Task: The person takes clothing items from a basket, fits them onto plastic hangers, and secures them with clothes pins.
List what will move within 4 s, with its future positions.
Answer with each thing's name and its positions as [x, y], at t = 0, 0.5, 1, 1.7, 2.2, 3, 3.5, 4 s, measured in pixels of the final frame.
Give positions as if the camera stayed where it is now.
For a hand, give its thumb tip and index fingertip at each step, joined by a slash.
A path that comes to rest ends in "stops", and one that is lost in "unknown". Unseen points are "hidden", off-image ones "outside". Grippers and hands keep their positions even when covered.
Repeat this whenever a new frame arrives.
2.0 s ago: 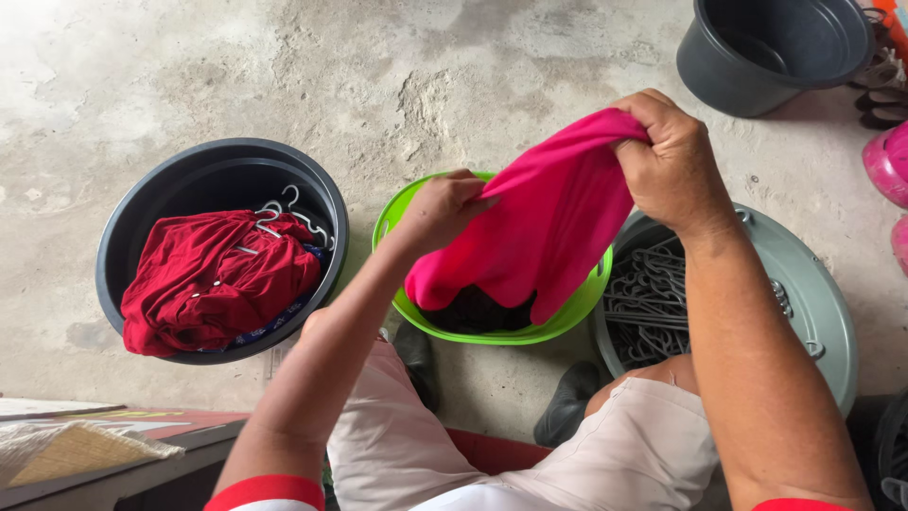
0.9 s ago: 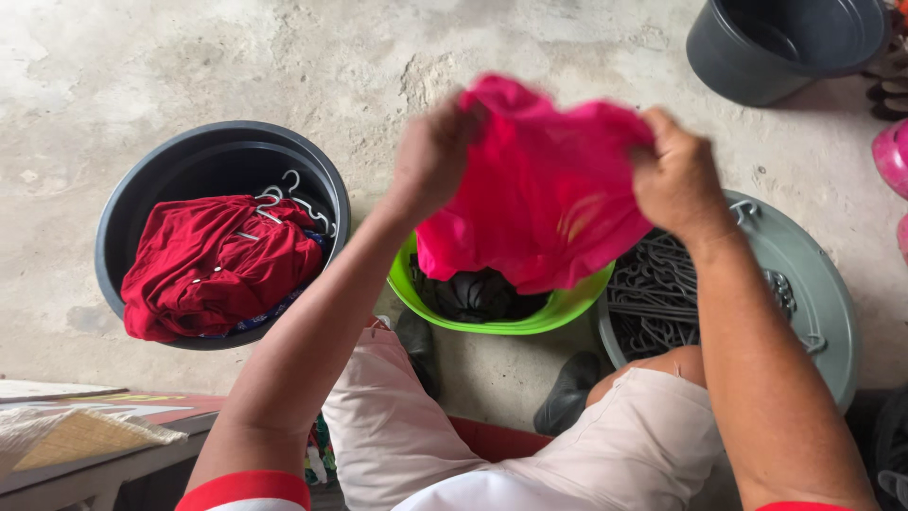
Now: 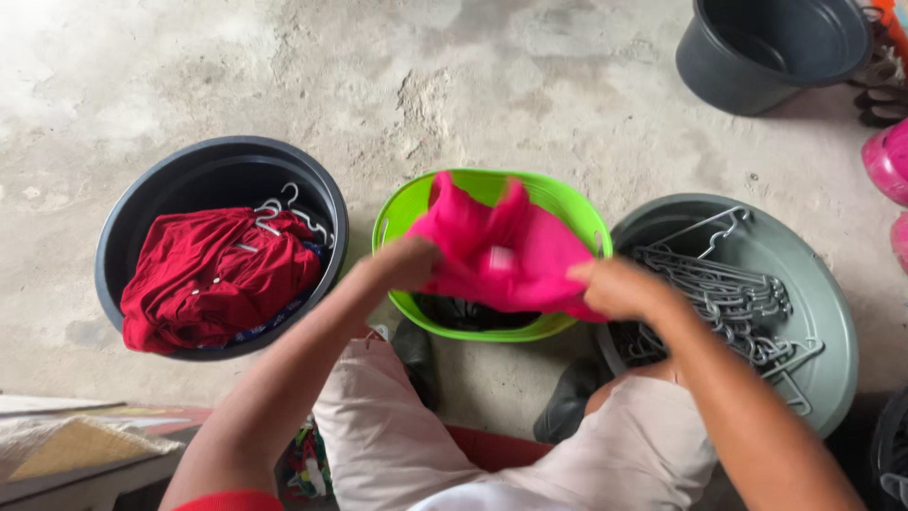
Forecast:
bright pink garment: [499, 253] [538, 179] [534, 270] [546, 246] [545, 244] [533, 269] [535, 275] [541, 272]
left hand: [439, 271]/[437, 267] [453, 113]/[455, 97] [513, 246]/[496, 242] [614, 291]/[588, 295] [614, 279]/[589, 286] [639, 280]/[623, 293] stops
right hand: [592, 281]/[581, 273] [654, 133]/[630, 100] [590, 242]/[589, 232] [705, 313]/[733, 314] [703, 329]/[708, 331] [687, 309]/[686, 313] [680, 308]/[695, 307] [680, 302]/[686, 303]

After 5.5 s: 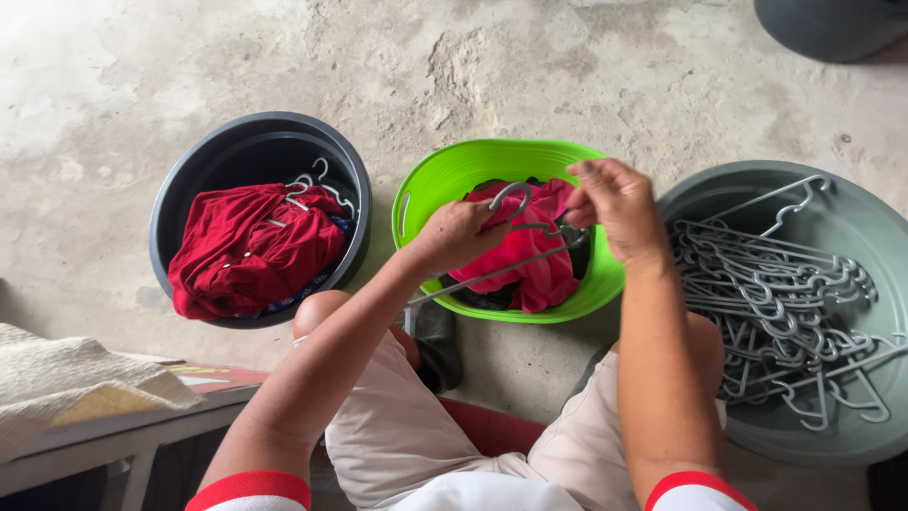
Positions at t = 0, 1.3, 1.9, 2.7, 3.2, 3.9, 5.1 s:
bright pink garment: [519, 253] [506, 235] [514, 248] [521, 224] [508, 229] [486, 213] [384, 308]
grey plastic hanger: [508, 241] [472, 195] [472, 218] [503, 171] [496, 183] [511, 159] [375, 288]
left hand: [509, 233]/[501, 222] [472, 196]/[463, 183] [455, 208]/[446, 197] [430, 203]/[431, 191] [403, 181]/[403, 166] [490, 246]/[484, 235] [388, 353]/[373, 351]
right hand: [581, 172]/[569, 183] [554, 265]/[571, 248] [583, 219]/[563, 208] [585, 189]/[582, 176] [577, 204]/[576, 186] [546, 216]/[563, 223] [401, 314]/[371, 272]

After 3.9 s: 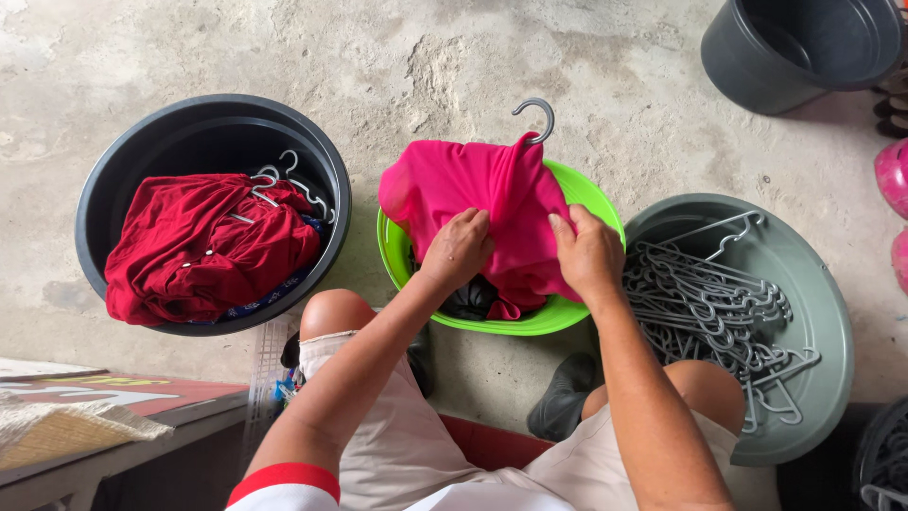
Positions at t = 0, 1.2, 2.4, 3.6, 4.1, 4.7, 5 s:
bright pink garment: [490, 206] [365, 293] [370, 309] [381, 306] [417, 285] [415, 282] [388, 283]
grey plastic hanger: [522, 153] [357, 271] [379, 317] [384, 314] [400, 289] [394, 284] [380, 280]
red clothespin: hidden hidden hidden [327, 408] [382, 331] [365, 326] [358, 316]
left hand: [489, 240]/[484, 228] [364, 340]/[349, 337] [345, 414]/[342, 414] [333, 410]/[323, 409] [389, 339]/[382, 331] [376, 330]/[376, 329] [365, 336]/[347, 334]
right hand: [552, 216]/[566, 224] [381, 300]/[356, 254] [353, 367]/[345, 371] [360, 363]/[348, 364] [379, 320]/[368, 312] [379, 338]/[370, 318] [371, 326]/[357, 306]

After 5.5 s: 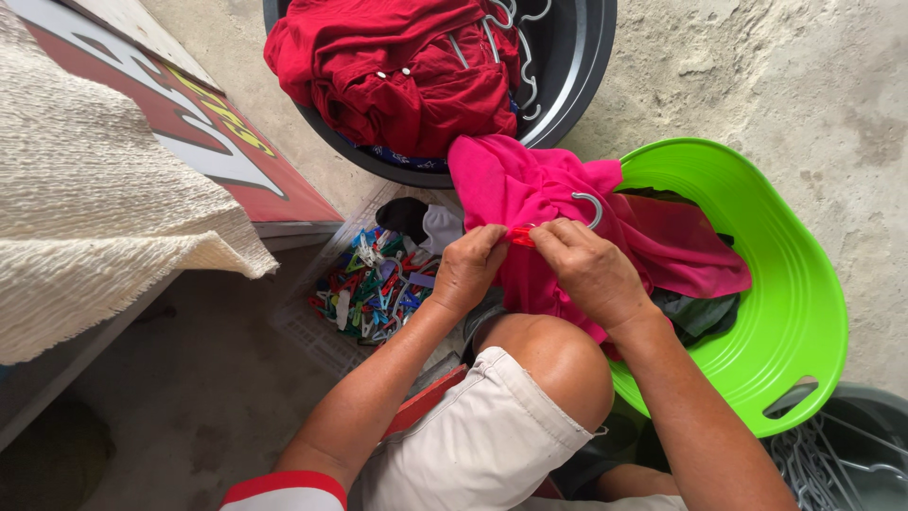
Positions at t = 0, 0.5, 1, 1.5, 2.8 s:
bright pink garment: [582, 213] [583, 216] [582, 228] [608, 245] outside
grey plastic hanger: [585, 216] [583, 219] [570, 224] [611, 228] hidden
red clothespin: [521, 237] [516, 240] [520, 243] [560, 257] outside
left hand: [505, 244]/[503, 232] [511, 251]/[512, 241] [504, 251]/[504, 239] [539, 264]/[539, 251] [903, 346]/[907, 297]
right hand: [549, 250]/[536, 231] [545, 255]/[525, 238] [548, 260]/[576, 246] [588, 266]/[618, 239] unknown

